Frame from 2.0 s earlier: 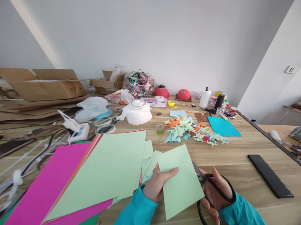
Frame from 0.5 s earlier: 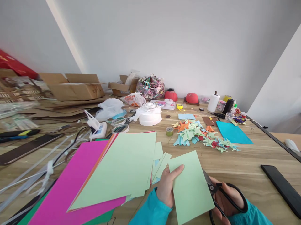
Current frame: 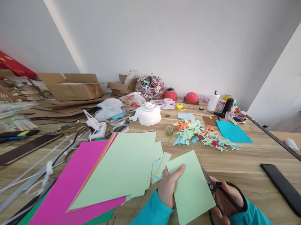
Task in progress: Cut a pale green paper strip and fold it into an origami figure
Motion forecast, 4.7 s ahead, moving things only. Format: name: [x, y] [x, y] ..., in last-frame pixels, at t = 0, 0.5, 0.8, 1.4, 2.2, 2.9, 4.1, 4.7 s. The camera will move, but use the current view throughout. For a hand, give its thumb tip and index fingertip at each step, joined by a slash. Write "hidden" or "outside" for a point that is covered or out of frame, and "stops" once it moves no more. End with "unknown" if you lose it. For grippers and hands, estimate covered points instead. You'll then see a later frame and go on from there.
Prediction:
left hand: [185, 164]/[179, 158] [190, 175]/[187, 159] [188, 169]/[184, 158] unknown
right hand: [222, 178]/[196, 177] [223, 173]/[196, 177] [222, 175]/[197, 176] [222, 174]/[197, 174] [220, 171]/[197, 170] [221, 173]/[198, 173] [222, 172]/[197, 179] [222, 170]/[198, 173]

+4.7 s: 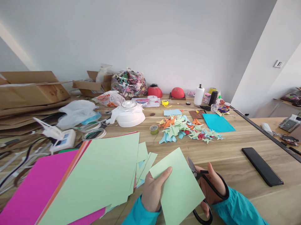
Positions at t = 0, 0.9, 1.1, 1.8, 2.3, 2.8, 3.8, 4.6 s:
pale green paper square: [178, 185] [181, 188] [181, 188] [183, 189] [182, 188] [183, 189] [186, 192] [186, 192]
left hand: [172, 166]/[167, 158] [173, 168]/[168, 160] [173, 167]/[168, 161] [176, 169]/[176, 165] [174, 167]/[169, 162] [177, 168]/[176, 167] [175, 169]/[179, 166] [174, 167]/[177, 170]
right hand: [206, 161]/[183, 168] [208, 162]/[185, 168] [207, 162]/[186, 169] [207, 162]/[186, 165] [207, 161]/[185, 165] [208, 159]/[186, 163] [207, 159]/[187, 175] [208, 159]/[189, 175]

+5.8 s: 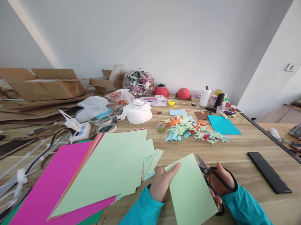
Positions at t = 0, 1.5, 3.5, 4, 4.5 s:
black-handled scissors: [207, 173] [199, 165] [199, 165] [202, 168] [200, 161]
pale green paper square: [191, 189] [193, 196] [193, 196] [186, 185] [185, 184]
left hand: [181, 163]/[185, 168] [189, 174]/[191, 185] [191, 172]/[192, 181] [180, 161]/[182, 164] [176, 159]/[177, 157]
right hand: [215, 159]/[194, 169] [200, 169]/[199, 171] [202, 163]/[204, 175] [205, 168]/[206, 168] [201, 169]/[202, 158]

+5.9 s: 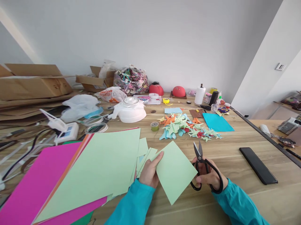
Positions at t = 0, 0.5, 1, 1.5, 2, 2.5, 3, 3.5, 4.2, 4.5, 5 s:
black-handled scissors: [201, 161] [200, 161] [206, 157] [205, 156] [200, 171] [199, 172] [200, 168] [200, 168] [200, 165] [200, 165] [199, 169]
pale green paper square: [175, 172] [177, 174] [182, 182] [174, 163] [166, 165] [178, 181] [184, 183] [189, 187] [189, 185] [188, 184] [187, 187]
pale green paper square: hidden hidden [195, 168] [183, 153] [183, 153] hidden hidden hidden hidden hidden hidden
left hand: [166, 152]/[166, 152] [168, 153]/[169, 154] [174, 158]/[176, 159] [161, 150]/[163, 147] [156, 149]/[159, 146] [170, 158]/[175, 159] [175, 160]/[179, 162] [179, 162]/[184, 164] [177, 162]/[183, 166] [177, 161]/[182, 166] [178, 162]/[180, 171]
right hand: [197, 182]/[193, 163] [194, 176]/[193, 162] [197, 166]/[199, 155] [202, 162]/[198, 155] [206, 169]/[193, 178] [205, 164]/[198, 175] [206, 159]/[192, 167] [205, 159]/[194, 168] [210, 157]/[198, 166] [211, 156]/[199, 166] [208, 156]/[196, 167]

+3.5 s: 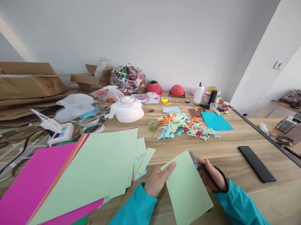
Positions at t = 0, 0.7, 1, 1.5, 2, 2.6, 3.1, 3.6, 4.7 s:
black-handled scissors: [198, 167] [199, 165] [198, 165] [197, 169] [198, 165] [200, 167] [199, 167] [210, 154] [226, 150]
pale green paper square: [187, 187] [187, 186] [186, 185] [184, 187] [184, 186] [177, 175] [186, 188] [183, 181] [181, 180]
left hand: [177, 163]/[182, 164] [176, 162]/[181, 166] [175, 161]/[181, 166] [176, 162]/[179, 171] [174, 160]/[180, 165] [166, 154]/[171, 155] [177, 164]/[180, 173] [173, 160]/[177, 163] [178, 165]/[177, 163]
right hand: [204, 159]/[193, 168] [209, 156]/[196, 166] [210, 156]/[197, 166] [207, 156]/[194, 167] [212, 154]/[197, 162] [210, 155]/[190, 164] [208, 157]/[192, 167] [219, 149]/[203, 152] [206, 156]/[207, 154]

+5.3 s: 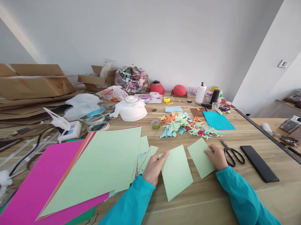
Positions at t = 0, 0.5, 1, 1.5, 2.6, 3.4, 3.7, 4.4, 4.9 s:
pale green paper square: [176, 172] [159, 158] [149, 161] [140, 162] stops
pale green paper square: [203, 157] [200, 158] [198, 162] [191, 166] [187, 158] [185, 158] [186, 160] [185, 163] [183, 167]
large pale green paper sheet: [103, 164] [103, 164] [101, 163] [104, 157] stops
left hand: [170, 151]/[174, 156] [153, 144]/[152, 144] [165, 175]/[164, 160] [173, 176]/[180, 158] [182, 173]/[187, 165] [182, 171]/[182, 159] [180, 166]/[178, 170] [181, 165]/[170, 162] [178, 166]/[178, 163]
right hand: [205, 150]/[206, 150] [204, 149]/[204, 151] [202, 152]/[202, 149] [197, 156]/[195, 156] [195, 167]/[192, 157] [193, 167]/[192, 163] [192, 167]/[192, 159] [193, 163]/[195, 153] [192, 167]/[192, 154]

